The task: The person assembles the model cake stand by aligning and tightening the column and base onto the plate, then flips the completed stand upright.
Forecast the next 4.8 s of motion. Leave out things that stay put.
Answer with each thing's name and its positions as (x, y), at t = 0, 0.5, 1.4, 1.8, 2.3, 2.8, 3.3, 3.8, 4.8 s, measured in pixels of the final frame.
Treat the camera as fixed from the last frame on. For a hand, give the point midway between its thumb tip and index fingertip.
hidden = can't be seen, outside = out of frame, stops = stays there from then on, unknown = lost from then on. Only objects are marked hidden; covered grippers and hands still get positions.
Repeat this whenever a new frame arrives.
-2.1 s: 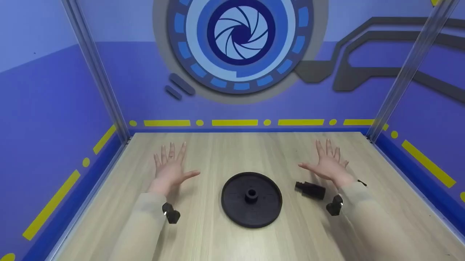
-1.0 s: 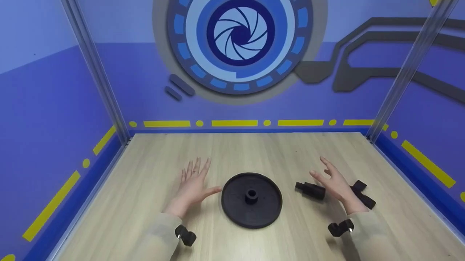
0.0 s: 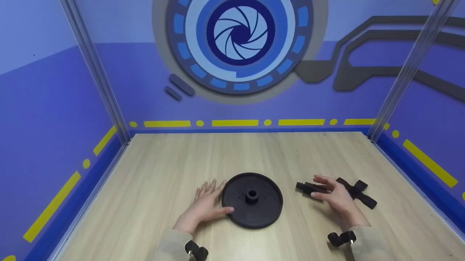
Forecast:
black cylindrical column: (311, 190) (311, 190) (311, 187) (308, 185) (308, 183) (296, 176) (281, 173) (264, 172) (254, 182)
right hand: (315, 186) (315, 191) (315, 190) (313, 186) (311, 181) (299, 176) (284, 172) (268, 171) (257, 179)

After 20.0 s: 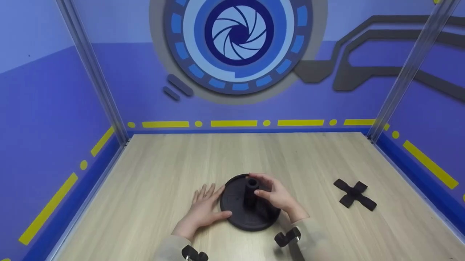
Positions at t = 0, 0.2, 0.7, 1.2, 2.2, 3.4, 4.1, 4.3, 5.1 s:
right hand: (254, 185) (254, 186) (254, 186) (254, 186) (253, 187) (292, 178) (349, 177) (363, 181) (366, 199)

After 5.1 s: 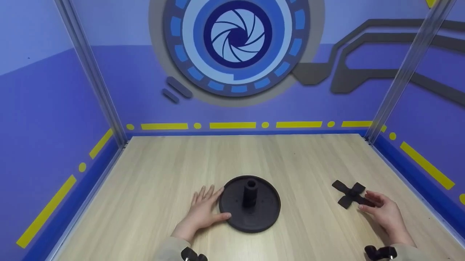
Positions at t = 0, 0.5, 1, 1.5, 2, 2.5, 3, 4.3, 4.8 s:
black cross-shaped base: (353, 194) (353, 194) (352, 194) (347, 188) (342, 183) (337, 179) (332, 177) (309, 177) (288, 172)
right hand: (364, 200) (364, 202) (363, 200) (359, 196) (353, 190) (348, 186) (345, 184) (325, 177) (304, 173)

